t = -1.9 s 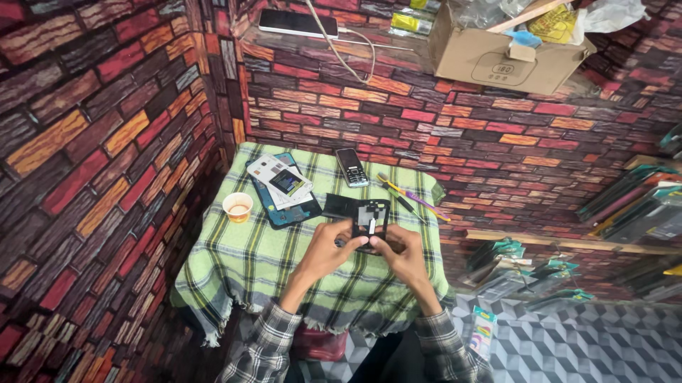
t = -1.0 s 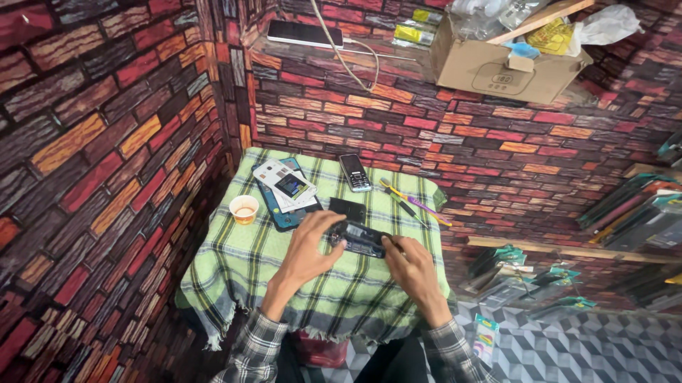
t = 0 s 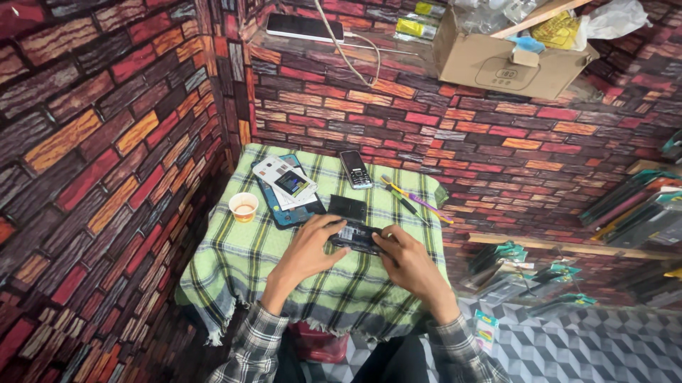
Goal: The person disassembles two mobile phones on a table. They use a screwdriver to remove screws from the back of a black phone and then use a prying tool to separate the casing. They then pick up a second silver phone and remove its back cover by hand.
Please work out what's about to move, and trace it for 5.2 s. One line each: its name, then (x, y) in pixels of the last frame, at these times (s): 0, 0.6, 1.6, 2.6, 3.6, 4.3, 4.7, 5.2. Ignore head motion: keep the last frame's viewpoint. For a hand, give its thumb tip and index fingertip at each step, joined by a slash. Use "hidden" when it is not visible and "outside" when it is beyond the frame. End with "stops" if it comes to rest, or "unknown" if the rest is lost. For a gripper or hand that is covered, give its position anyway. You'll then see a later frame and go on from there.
black smartphone: (358, 237) (362, 240) (370, 225) (358, 223) (353, 222) (357, 224) (355, 228) (359, 241)
left hand: (345, 251)/(342, 223) (350, 247)/(345, 223) (357, 228)/(359, 218) (342, 214)/(342, 208) (346, 215)/(341, 212) (347, 227)/(350, 216) (351, 232)/(353, 222) (355, 247)/(355, 236)
right hand: (382, 255)/(373, 237) (378, 259)/(377, 241) (383, 231)/(382, 221) (375, 227)/(376, 229) (362, 225)/(362, 230) (362, 231)/(365, 222) (361, 231)/(362, 223) (362, 249)/(363, 236)

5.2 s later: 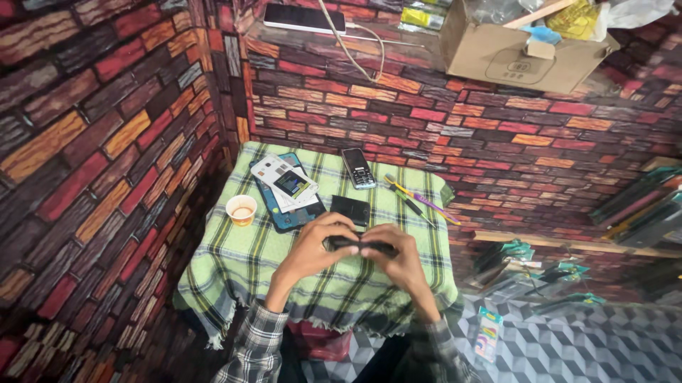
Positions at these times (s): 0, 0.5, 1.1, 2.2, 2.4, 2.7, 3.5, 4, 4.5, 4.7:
flat black phone battery: (350, 210) (350, 210) (350, 210) (350, 210) (350, 210) (348, 208) (385, 236) (378, 241) (370, 243) (368, 244)
left hand: (355, 253)/(354, 241) (354, 247)/(351, 240) (351, 242)/(347, 236) (356, 256)/(354, 218) (358, 257)/(355, 217) (357, 261)/(353, 202) (357, 262)/(354, 204) (357, 262)/(355, 210) stops
right hand: (362, 254)/(363, 240) (367, 261)/(368, 251) (365, 266)/(358, 244) (366, 259)/(363, 243) (373, 233)/(372, 222) (359, 224)/(358, 200) (396, 245)/(396, 222) (384, 264)/(388, 232) (381, 264)/(381, 239) (380, 264)/(378, 240)

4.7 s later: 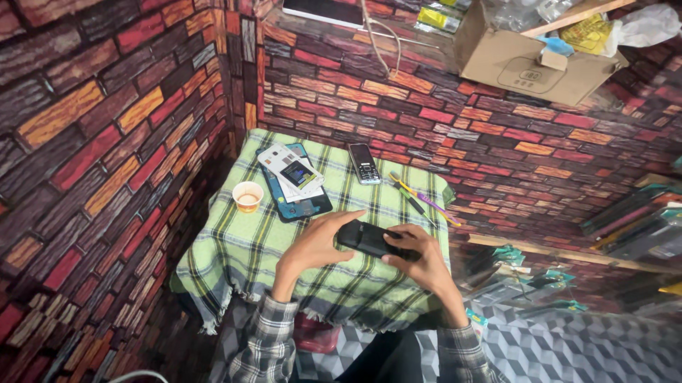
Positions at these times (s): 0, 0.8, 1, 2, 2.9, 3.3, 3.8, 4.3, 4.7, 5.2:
left hand: (351, 255)/(362, 210) (350, 252)/(363, 213) (350, 253)/(363, 213) (358, 249)/(366, 217) (349, 225)/(353, 209) (348, 233)/(356, 209) (346, 235)/(356, 211) (353, 235)/(358, 216) (355, 241)/(359, 224) (358, 268)/(363, 243)
right hand: (384, 261)/(384, 237) (384, 263)/(386, 236) (383, 263)/(385, 235) (379, 256)/(380, 230) (396, 228)/(389, 229) (396, 227)/(389, 223) (394, 227)/(389, 225) (381, 243)/(386, 231) (377, 250)/(381, 236) (427, 203)/(433, 192)

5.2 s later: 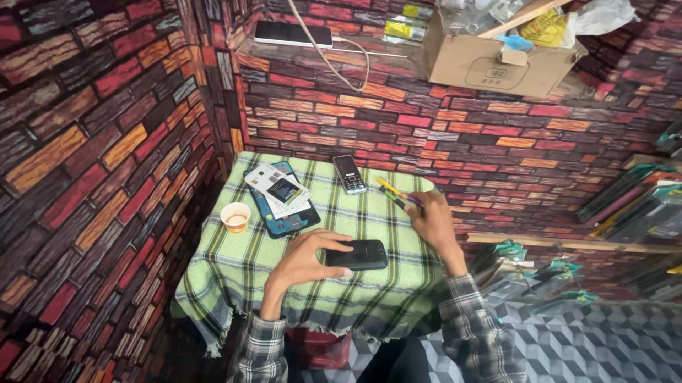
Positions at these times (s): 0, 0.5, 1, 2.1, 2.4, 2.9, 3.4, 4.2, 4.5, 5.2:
black smartphone: (355, 254) (352, 248) (352, 248) (354, 248) (355, 246) (357, 248) (342, 228) (326, 203) stops
green and black screwdriver: (397, 200) (398, 204) (379, 213) (409, 225) (412, 231) (427, 223) (417, 233) (373, 236) (370, 237) (377, 228)
left hand: (345, 276)/(348, 251) (345, 263)/(344, 238) (344, 264)/(343, 236) (354, 265)/(349, 235) (355, 265)/(349, 234) (356, 268)/(347, 234) (343, 200)/(352, 208) (304, 193)/(320, 185) stops
right hand: (409, 206)/(413, 195) (403, 212)/(405, 204) (380, 215)/(382, 211) (407, 241)/(415, 230) (405, 250)/(415, 238) (422, 234)/(436, 223) (412, 228)/(422, 231) (362, 229)/(364, 228) (360, 230)/(362, 227) (371, 219)/(369, 232)

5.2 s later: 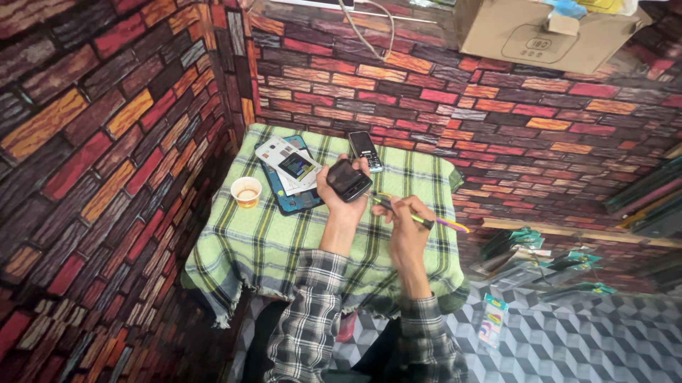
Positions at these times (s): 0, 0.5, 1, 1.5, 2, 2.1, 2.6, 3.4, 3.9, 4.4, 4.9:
green and black screwdriver: (405, 213) (430, 222) (417, 228) (420, 222) (439, 229) (443, 228) (429, 233) (416, 230) (449, 245) (437, 240) (428, 242)
right hand: (395, 201)/(392, 214) (408, 209)/(405, 221) (389, 214)/(390, 218) (394, 206)/(390, 216) (417, 216)/(417, 229) (417, 216)/(416, 228) (391, 217)/(388, 220) (385, 213)/(383, 220) (406, 226)/(404, 232) (380, 223)/(384, 219) (377, 225)/(382, 222)

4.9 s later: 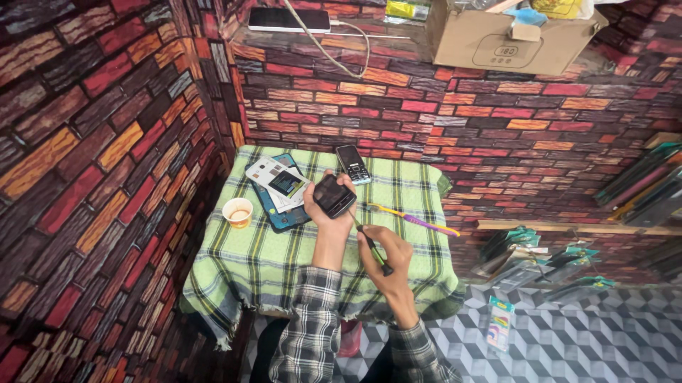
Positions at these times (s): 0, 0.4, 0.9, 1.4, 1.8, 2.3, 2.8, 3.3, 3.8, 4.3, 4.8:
green and black screwdriver: (371, 245) (372, 243) (371, 267) (388, 224) (360, 244) stops
yellow and purple toothbrush: (415, 219) (415, 219) (415, 219) (415, 219) (415, 219) (414, 205) (379, 224) (397, 219) (412, 214) (408, 220) (430, 211)
right hand: (362, 236)/(366, 233) (361, 233)/(366, 231) (370, 253)/(373, 252) (375, 226)/(375, 217) (391, 208)/(404, 218) (419, 209)/(416, 204) (374, 227)/(374, 221) (393, 217)/(387, 211) (410, 209)/(402, 208) (403, 219)/(400, 216) (427, 206)/(419, 208)

